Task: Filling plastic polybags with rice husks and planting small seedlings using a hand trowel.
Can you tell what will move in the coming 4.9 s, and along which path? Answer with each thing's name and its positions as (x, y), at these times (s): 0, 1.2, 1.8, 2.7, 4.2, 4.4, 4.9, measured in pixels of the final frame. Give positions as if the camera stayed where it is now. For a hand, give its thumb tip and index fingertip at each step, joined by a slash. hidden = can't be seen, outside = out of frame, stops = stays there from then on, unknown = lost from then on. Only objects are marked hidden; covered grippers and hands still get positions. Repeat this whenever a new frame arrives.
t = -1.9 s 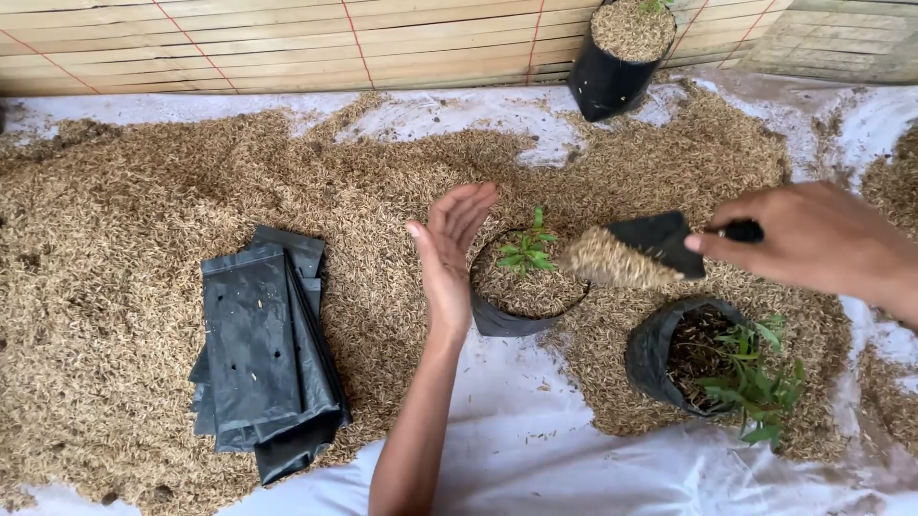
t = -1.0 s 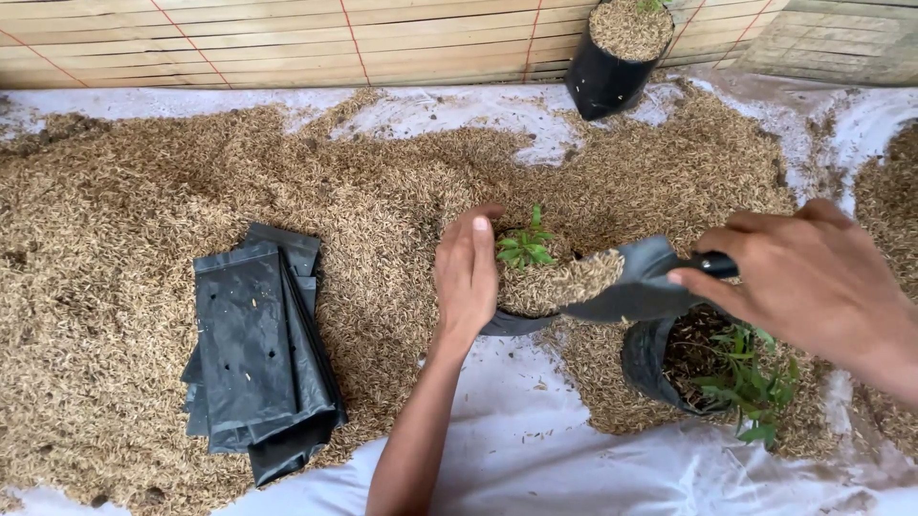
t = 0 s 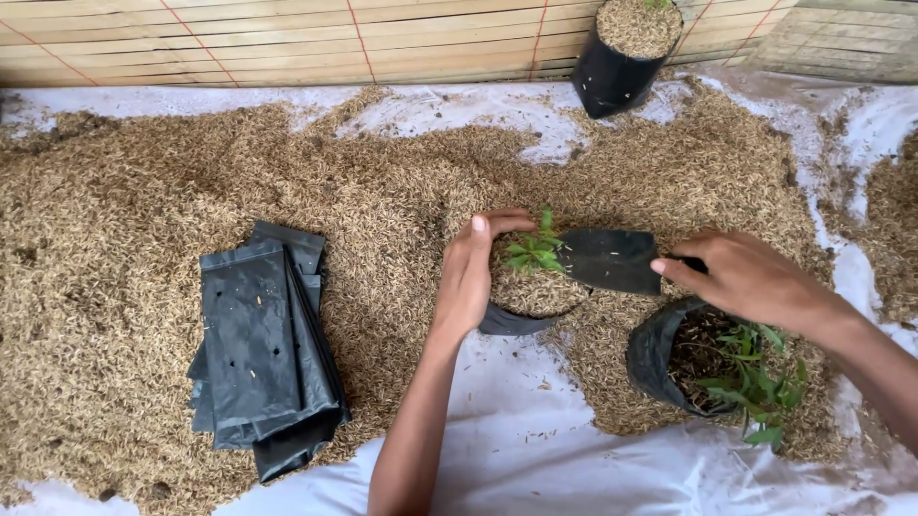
black hand trowel: (631, 262) (622, 239) (573, 217) (614, 280) (558, 200) (529, 208) (556, 218)
left hand: (476, 229)/(530, 228) (467, 224)/(528, 223) (482, 228)/(536, 230) (466, 225)/(528, 220) (428, 248)/(454, 186) (421, 238)/(445, 183) (424, 247)/(443, 187)
right hand: (661, 270)/(664, 254) (652, 240)/(654, 220) (600, 215)/(611, 203) (642, 284)/(648, 268) (592, 197)/(588, 187) (559, 198)/(561, 183) (587, 218)/(586, 208)

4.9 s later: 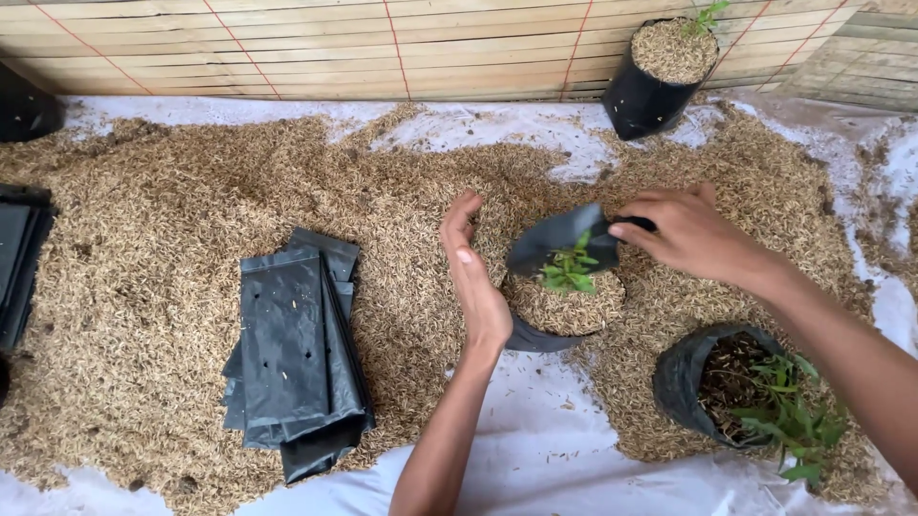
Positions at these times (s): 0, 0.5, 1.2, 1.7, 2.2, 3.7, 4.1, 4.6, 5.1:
black hand trowel: (585, 236) (653, 272) (623, 381) (587, 333) (597, 353) (660, 267) (635, 137) (599, 170) (653, 228)
left hand: (462, 260)/(479, 202) (484, 248)/(529, 221) (470, 234)/(541, 228) (464, 233)/(541, 231) (500, 240)/(557, 233) (510, 239)/(556, 252) (512, 242)/(556, 269) (515, 238)/(560, 272) (519, 248)/(558, 272)
right hand: (617, 237)/(615, 228) (686, 273)/(688, 260) (675, 415)/(642, 334) (686, 415)/(604, 334) (687, 426)/(621, 356) (719, 290)/(708, 251) (684, 162)/(665, 143) (626, 177)/(625, 167) (688, 240)/(685, 199)

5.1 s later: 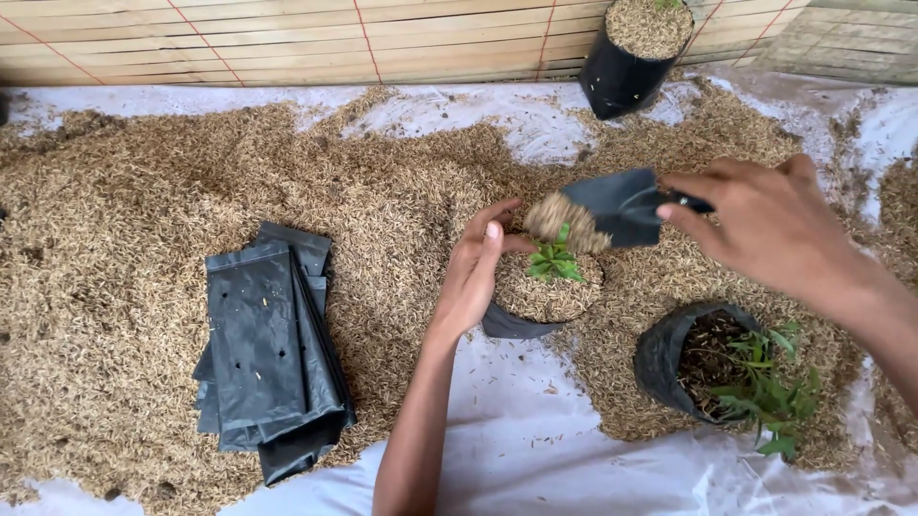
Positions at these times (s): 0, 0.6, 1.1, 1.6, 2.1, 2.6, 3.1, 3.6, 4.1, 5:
black hand trowel: (631, 208) (616, 136) (587, 139) (694, 223) (636, 284) (643, 256) (637, 255) (625, 284) (621, 290) (574, 229)
left hand: (495, 233)/(537, 257) (493, 230)/(536, 248) (503, 228)/(542, 254) (509, 238)/(542, 241) (545, 306)/(536, 229) (534, 287)/(538, 232) (472, 231)/(529, 219) (477, 228)/(535, 221) (486, 231)/(537, 223) (448, 219)/(509, 203)
right hand: (666, 219)/(663, 177) (632, 140)/(642, 145) (610, 142)/(614, 135) (730, 227)/(727, 201) (665, 284)/(681, 251) (672, 260)/(675, 239) (667, 257)/(664, 235) (654, 283)/(655, 258) (652, 284)/(643, 263) (598, 231)/(595, 208)

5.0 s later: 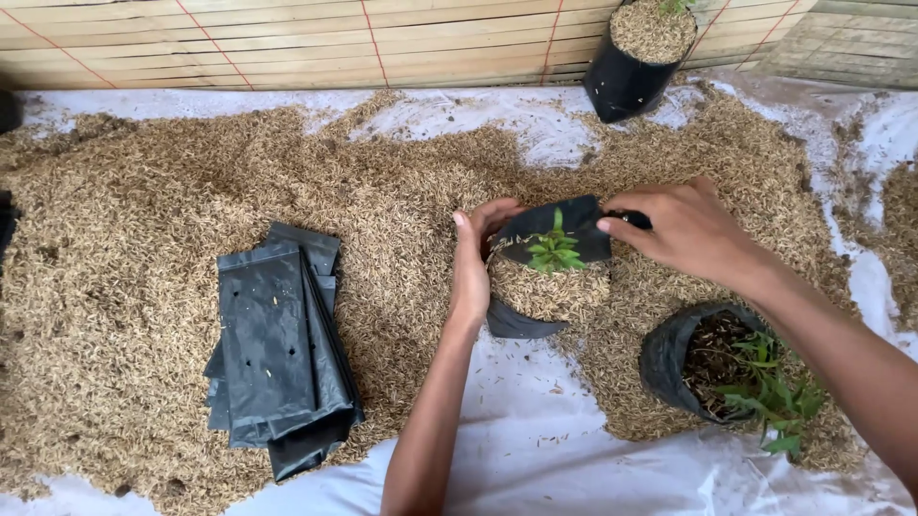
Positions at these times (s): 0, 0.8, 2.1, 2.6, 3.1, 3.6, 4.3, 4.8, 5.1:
black hand trowel: (581, 229) (553, 121) (634, 135) (651, 75) (546, 152) (603, 184) (707, 166) stops
left hand: (458, 219)/(517, 204) (411, 213)/(448, 181) (423, 219)/(454, 188) (423, 218)/(455, 188) (413, 215)/(454, 186) (419, 217)/(476, 200) (465, 211)/(526, 212) (444, 209)/(513, 208) (447, 208)/(514, 208)
right hand: (605, 232)/(601, 209) (589, 144)/(587, 132) (673, 160)/(670, 147) (708, 94)/(692, 68) (582, 167)/(569, 159) (698, 226)/(675, 199) (579, 323)/(569, 239) (552, 351)/(562, 244) (540, 354)/(553, 241)

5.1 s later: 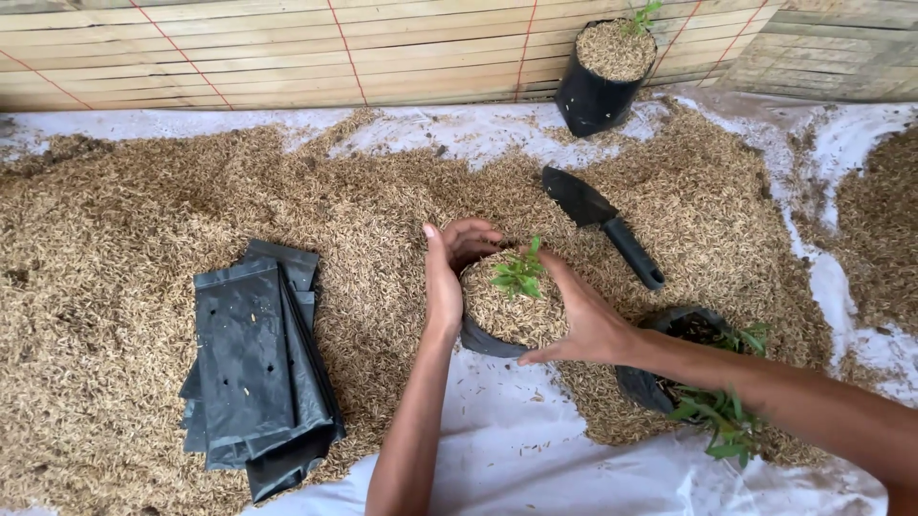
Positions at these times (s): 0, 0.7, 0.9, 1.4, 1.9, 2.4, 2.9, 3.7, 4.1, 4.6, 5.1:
husk-filled black polybag with seedling: (512, 302) (560, 151) (568, 78) (549, 68) (542, 81) (540, 83) (541, 86) (562, 76) (560, 77) (567, 78) (567, 78)
left hand: (420, 224)/(487, 223) (391, 228)/(436, 202) (407, 228)/(449, 204) (417, 229)/(458, 207) (425, 229)/(471, 210) (432, 229)/(477, 212) (431, 229)/(475, 210) (434, 226)/(474, 209) (444, 225)/(479, 210) (406, 245)/(411, 231) (308, 341)/(257, 302)
right hand: (514, 365)/(525, 253) (548, 210)/(615, 80) (543, 121)/outside (522, 85)/(588, 13) (512, 92)/(567, 43) (513, 110)/(585, 86) (517, 107)/(581, 87) (530, 111)/(586, 48) (522, 107)/(567, 59) (597, 141)/(567, 132) (619, 252)/(620, 200)

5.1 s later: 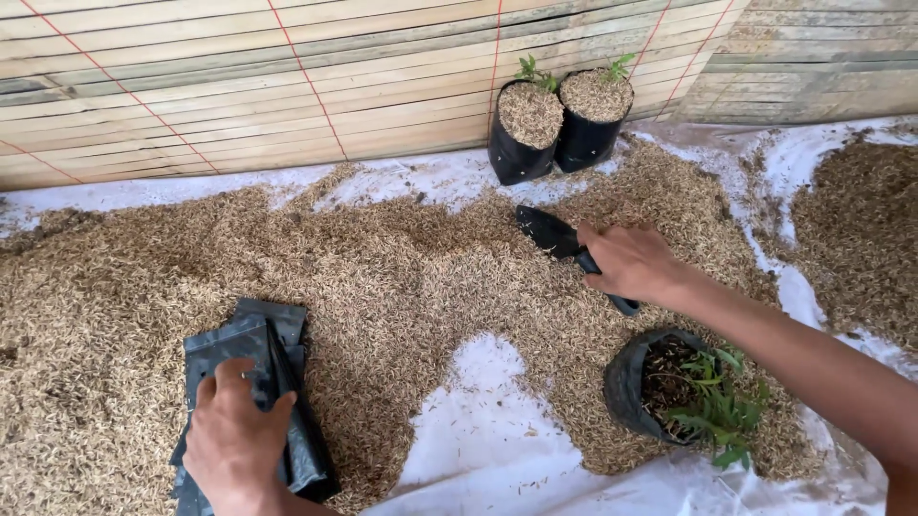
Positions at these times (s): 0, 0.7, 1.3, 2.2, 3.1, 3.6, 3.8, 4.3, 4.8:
black hand trowel: (574, 248) (642, 283) (532, 274) (583, 271) (546, 273) (534, 277) (533, 274) (554, 294) (662, 295)
empty black polybag: (234, 401) (245, 402) (474, 326) (517, 357) (518, 368) (519, 376) (522, 375) (510, 359) (500, 348)
left hand: (294, 398)/(242, 363) (269, 395)/(252, 372) (450, 303)/(465, 288) (472, 330)/(495, 319) (517, 392)/(526, 394) (534, 367)/(542, 355) (505, 366)/(509, 347) (447, 361)/(464, 329) (438, 356)/(455, 321)
right hand: (590, 285)/(586, 235) (667, 306)/(662, 273) (502, 365)/(519, 333) (559, 343)/(573, 334) (560, 335)/(569, 324) (551, 330)/(569, 319) (552, 327)/(568, 320) (600, 330)/(617, 292) (744, 290)/(803, 279)

